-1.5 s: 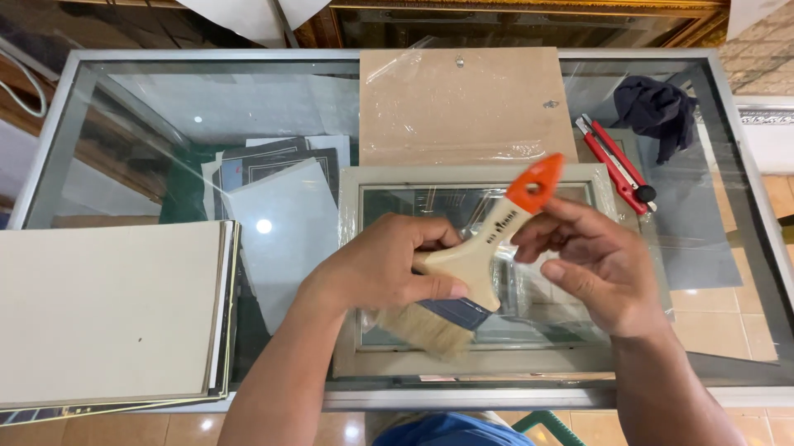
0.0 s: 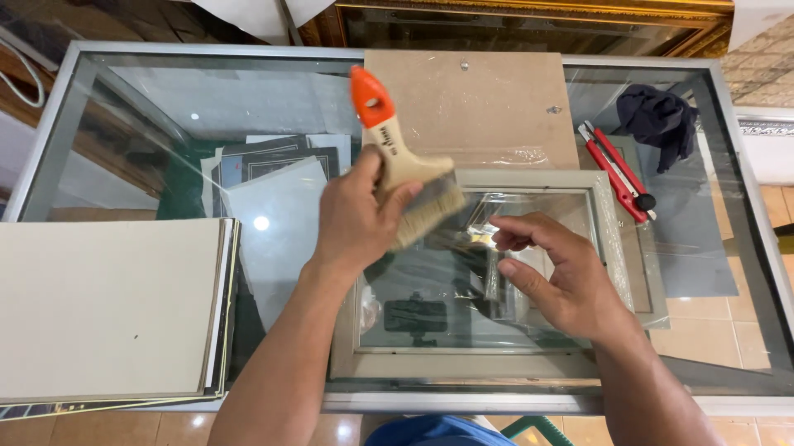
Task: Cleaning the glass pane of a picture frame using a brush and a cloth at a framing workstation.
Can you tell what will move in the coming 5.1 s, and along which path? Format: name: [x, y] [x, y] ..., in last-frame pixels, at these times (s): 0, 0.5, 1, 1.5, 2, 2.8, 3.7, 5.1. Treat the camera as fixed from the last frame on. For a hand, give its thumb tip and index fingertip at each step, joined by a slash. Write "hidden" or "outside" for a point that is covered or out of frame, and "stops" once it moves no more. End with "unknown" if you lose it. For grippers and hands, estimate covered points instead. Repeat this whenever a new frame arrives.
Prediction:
wide paintbrush with orange-tipped wooden handle: [402, 167] [478, 255] [480, 249] [495, 253] [506, 242] [570, 354] [645, 363] [654, 219]
left hand: [416, 189]/[397, 178] [484, 282]/[472, 255] [464, 289]/[461, 251] [447, 241]/[460, 222] [448, 269]/[441, 244] [364, 164]/[354, 173] stops
right hand: [500, 263]/[492, 223] [482, 295]/[476, 245] [484, 284]/[497, 270] [499, 251]/[491, 227] [519, 267]/[529, 266] [584, 361]/[562, 338] [668, 366]/[634, 345] [749, 218]/[739, 205]

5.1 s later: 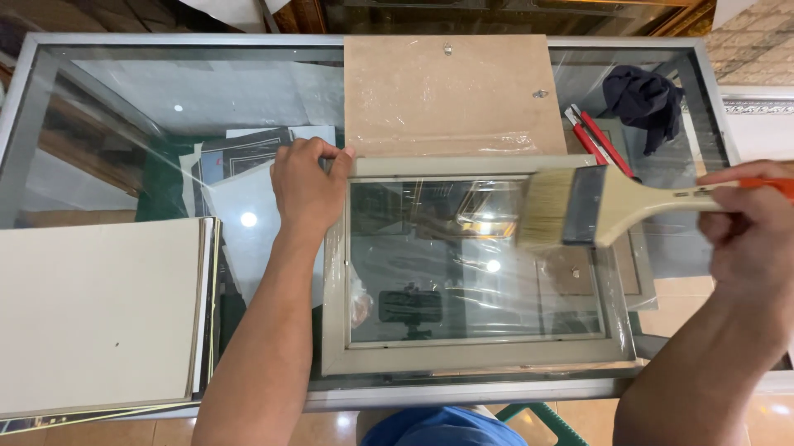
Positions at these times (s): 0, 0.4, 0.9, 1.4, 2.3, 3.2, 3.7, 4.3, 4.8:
wide paintbrush with orange-tipped wooden handle: [639, 202] [451, 215] [587, 209] [596, 216] [588, 238] [595, 238] [521, 239] [483, 233] [425, 204]
left hand: [349, 154]/[340, 169] [350, 154]/[340, 168] [349, 154]/[340, 169] [350, 152]/[339, 169] [348, 155]/[339, 170] [350, 155]/[339, 168] [351, 154]/[339, 168] [447, 255]/[451, 195] [416, 235]/[414, 205]
right hand: [730, 197]/[720, 185] [513, 223]/[498, 201] [664, 203]/[645, 190] [671, 209]/[657, 192] [664, 229]/[644, 213] [667, 222]/[655, 216] [577, 244]/[571, 220] [525, 250]/[536, 205] [538, 246]/[546, 183]

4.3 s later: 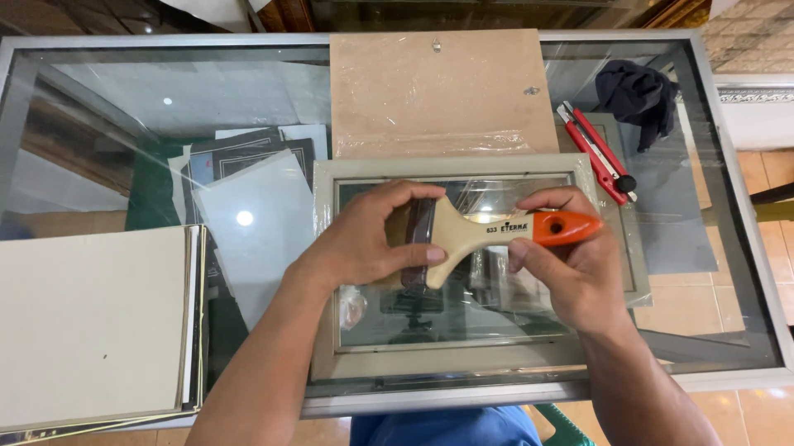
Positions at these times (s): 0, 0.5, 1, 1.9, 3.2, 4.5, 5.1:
wide paintbrush with orange-tipped wooden handle: [471, 234] [414, 205] [408, 229] [421, 162] [541, 271] [486, 161] [244, 258]
left hand: [435, 256]/[440, 195] [405, 236]/[403, 205] [414, 260]/[413, 234] [417, 187]/[408, 171] [540, 294]/[528, 264] [497, 174]/[488, 151] [266, 254]/[248, 225]
right hand: [514, 251]/[525, 205] [527, 246]/[534, 183] [603, 190]/[599, 155] [539, 166]/[538, 161] [585, 143]/[550, 142] [568, 154]/[551, 144] [555, 163]/[543, 159]

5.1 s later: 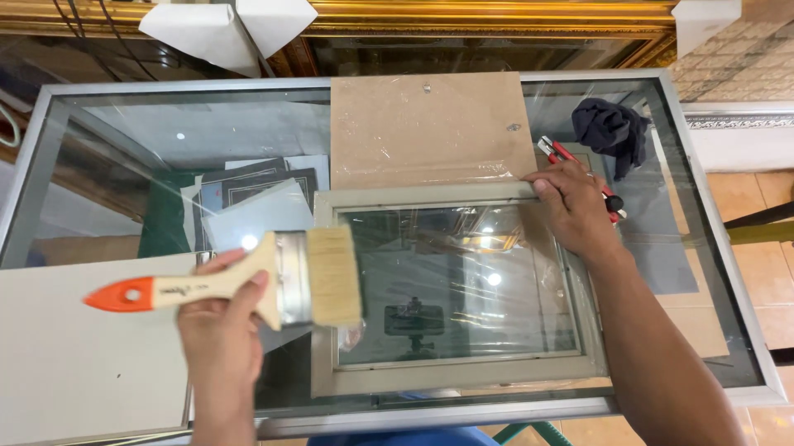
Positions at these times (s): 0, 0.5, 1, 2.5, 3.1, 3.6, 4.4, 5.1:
wide paintbrush with orange-tipped wooden handle: [241, 281] [516, 210] [362, 245] [277, 259] [368, 333] [423, 260] [511, 355] [584, 402]
left hand: [262, 278]/[245, 250] [527, 222]/[522, 200] [374, 251]/[375, 234] [295, 271]/[300, 244] [377, 358]/[390, 356] [438, 302]/[447, 285] [499, 365]/[540, 352] [600, 422]/[619, 417]
right hand: [539, 186]/[527, 182] [587, 179]/[537, 160] [531, 188]/[527, 179] [549, 175]/[524, 173] [541, 177]/[526, 177] [543, 177]/[530, 179] [563, 174]/[537, 174] [619, 165]/[558, 145]

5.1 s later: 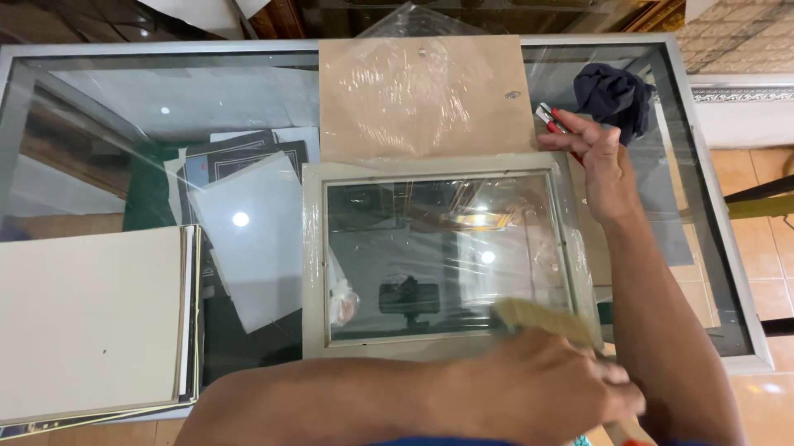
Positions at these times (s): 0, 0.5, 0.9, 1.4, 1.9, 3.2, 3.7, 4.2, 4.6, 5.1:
wide paintbrush with orange-tipped wooden handle: [577, 372] [505, 181] [313, 153] [475, 173] [463, 225] [312, 297] [323, 217] [337, 327] [362, 354] [426, 297]
left hand: [592, 392]/[612, 387] [516, 183]/[515, 166] [331, 155]/[326, 137] [475, 177]/[475, 148] [475, 233]/[468, 223] [328, 304]/[326, 278] [340, 228]/[341, 215] [354, 345]/[358, 334] [370, 382]/[380, 361] [428, 306]/[442, 306]
right hand: [624, 131]/[560, 112] [618, 131]/[561, 115] [552, 148]/[547, 128] [611, 128]/[554, 125] [569, 140]/[545, 131] [548, 153]/[544, 139] stops

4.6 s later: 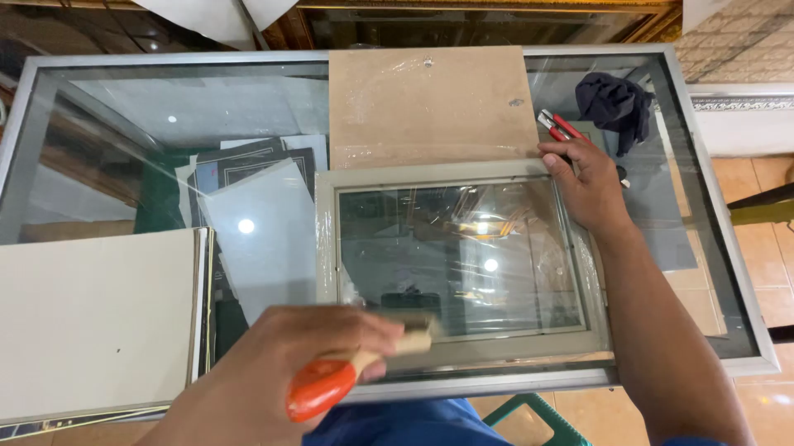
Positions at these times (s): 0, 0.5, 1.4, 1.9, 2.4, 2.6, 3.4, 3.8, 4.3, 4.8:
wide paintbrush with orange-tipped wooden handle: [372, 351] [433, 298] [518, 234] [562, 327] [530, 207] [533, 197] [574, 180] [611, 390] [523, 225] [614, 179]
left hand: [380, 378]/[390, 357] [434, 306]/[448, 306] [533, 238]/[539, 244] [569, 345]/[577, 321] [540, 221]/[551, 204] [537, 214]/[556, 199] [576, 199]/[598, 185] [612, 385]/[622, 367] [523, 226]/[503, 185] [337, 173]/[323, 173]
right hand: [548, 161]/[543, 146] [550, 162]/[544, 149] [550, 158]/[541, 150] [550, 160]/[546, 147] [551, 161]/[545, 150] [551, 158]/[545, 148] [643, 131]/[579, 116] [621, 136]/[575, 119] [513, 260]/[512, 247] [611, 173]/[604, 155]

